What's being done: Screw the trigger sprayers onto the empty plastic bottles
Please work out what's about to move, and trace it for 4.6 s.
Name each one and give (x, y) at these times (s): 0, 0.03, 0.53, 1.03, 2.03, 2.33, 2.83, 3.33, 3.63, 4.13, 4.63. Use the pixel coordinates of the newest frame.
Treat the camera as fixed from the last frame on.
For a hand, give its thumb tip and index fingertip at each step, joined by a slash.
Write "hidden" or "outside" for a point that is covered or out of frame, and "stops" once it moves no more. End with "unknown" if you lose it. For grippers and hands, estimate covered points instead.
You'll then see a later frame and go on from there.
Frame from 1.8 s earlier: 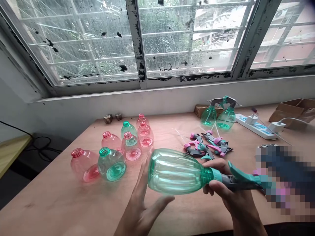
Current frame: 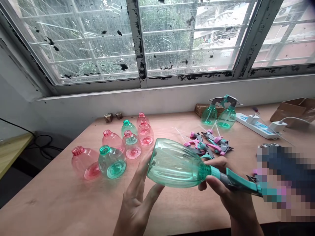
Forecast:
green translucent plastic bottle: (176, 164) (176, 165) (180, 182) (183, 192) (183, 201) (179, 186) (178, 183) (177, 179) (174, 177) (170, 178) (180, 184)
teal and grey trigger sprayer: (239, 183) (240, 184) (248, 191) (245, 187) (240, 181) (250, 201) (246, 188) (247, 201) (236, 203) (234, 204) (253, 198)
left hand: (162, 178)/(153, 155) (162, 180)/(152, 154) (167, 201)/(148, 158) (173, 220)/(145, 163) (156, 186)/(157, 158) (158, 188)/(156, 148) (160, 197)/(154, 153) (152, 173)/(158, 155) (154, 163)/(164, 170) (146, 163)/(158, 176) (158, 200)/(151, 154)
right hand: (203, 174)/(204, 170) (203, 175)/(204, 170) (213, 183)/(208, 174) unknown

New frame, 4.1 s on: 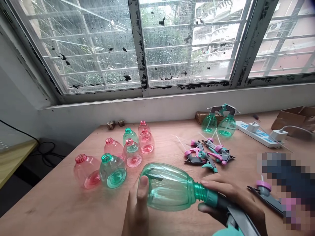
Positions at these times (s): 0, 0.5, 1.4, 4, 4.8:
green translucent plastic bottle: (170, 187) (179, 194) (177, 186) (194, 185) (181, 184)
teal and grey trigger sprayer: (234, 216) (253, 210) (250, 205) (264, 208) (245, 192)
left hand: (147, 172)/(158, 185) (158, 210)/(152, 162) (171, 198)/(154, 159) (160, 201)/(154, 165) (170, 206)/(154, 163)
right hand: (200, 203)/(200, 187) (212, 200)/(210, 188) (206, 194)/(208, 183) (226, 189)/(226, 182) (214, 184)/(207, 179)

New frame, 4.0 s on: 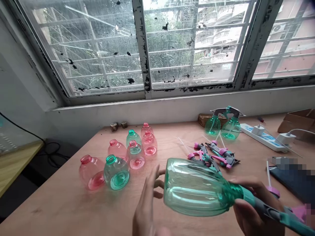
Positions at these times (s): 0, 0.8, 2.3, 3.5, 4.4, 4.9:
green translucent plastic bottle: (199, 188) (187, 187) (197, 184) (194, 193) (187, 185) (189, 189)
teal and grey trigger sprayer: (273, 214) (253, 197) (265, 196) (262, 198) (257, 206) (263, 199)
left hand: (166, 202)/(158, 167) (176, 208)/(159, 164) (188, 209)/(164, 166) (190, 227)/(162, 164) (178, 212)/(158, 164) (186, 217)/(161, 164)
right hand: (232, 193)/(232, 186) (220, 187)/(213, 182) (234, 180)/(226, 178) (228, 184)/(222, 180) (223, 189)/(222, 179) (225, 184)/(220, 181)

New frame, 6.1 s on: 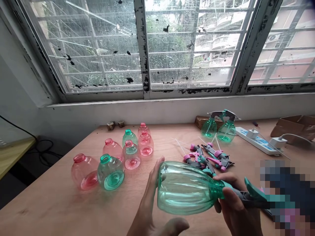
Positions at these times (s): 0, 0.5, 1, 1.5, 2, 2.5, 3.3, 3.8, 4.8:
green translucent plastic bottle: (188, 188) (189, 188) (188, 187) (190, 190) (187, 194) (184, 193) (189, 196) (191, 194) (188, 188)
teal and grey trigger sprayer: (253, 198) (258, 202) (255, 198) (256, 198) (249, 195) (245, 195) (250, 195) (255, 196) (252, 197)
left hand: (183, 216)/(159, 165) (180, 217)/(158, 164) (184, 216)/(161, 164) (182, 220)/(159, 164) (183, 225)/(158, 165) (175, 209)/(157, 166) (186, 231)/(160, 166) (167, 183)/(164, 155) (187, 217)/(159, 162)
right hand: (222, 179)/(216, 180) (225, 181)/(219, 182) (224, 180)/(218, 182) (225, 181)/(218, 181) (218, 181)/(214, 180) (214, 184)/(211, 182) (224, 180)/(217, 181) (227, 180)/(219, 181) (222, 182)/(216, 181)

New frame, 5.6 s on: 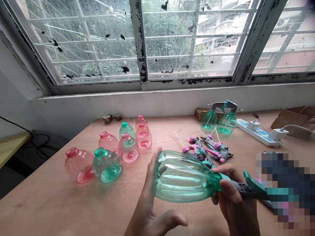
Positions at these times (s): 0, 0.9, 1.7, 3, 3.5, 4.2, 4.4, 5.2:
green translucent plastic bottle: (184, 177) (187, 180) (192, 177) (182, 173) (176, 171) (180, 167) (177, 170) (181, 167)
teal and grey trigger sprayer: (251, 189) (259, 190) (264, 187) (253, 187) (239, 175) (238, 172) (239, 178) (244, 177)
left hand: (183, 212)/(158, 156) (186, 209)/(158, 156) (181, 197)/(161, 155) (172, 188)/(155, 156) (171, 188)/(152, 169) (167, 187)/(155, 162) (167, 190)/(147, 159) (168, 189)/(155, 163)
right hand: (221, 173)/(216, 172) (228, 179)/(220, 176) (242, 178)/(220, 176) (230, 170)/(213, 174) (220, 166)/(207, 173) (219, 161)/(208, 173) (223, 168)/(211, 173) (222, 163)/(207, 169)

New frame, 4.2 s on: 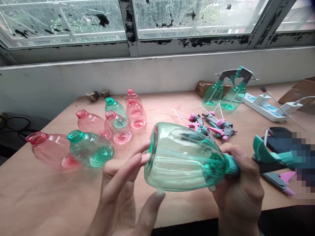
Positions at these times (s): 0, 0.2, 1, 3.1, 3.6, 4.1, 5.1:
green translucent plastic bottle: (183, 158) (180, 164) (185, 156) (191, 194) (199, 86) (195, 96) (197, 93)
teal and grey trigger sprayer: (263, 159) (269, 169) (279, 169) hidden (207, 57) (200, 75) (203, 72)
green translucent plastic bottle: (92, 149) (92, 149) (92, 149) (92, 149) (92, 149) (92, 149) (148, 154)
left hand: (163, 182)/(142, 157) (164, 193)/(130, 149) (165, 183)/(144, 155) unknown
right hand: (234, 144)/(216, 158) (242, 154)/(221, 159) (241, 148)/(217, 154) (285, 194)/(257, 155) (200, 66)/(207, 67) (197, 81)/(207, 79) (201, 139)/(198, 121)

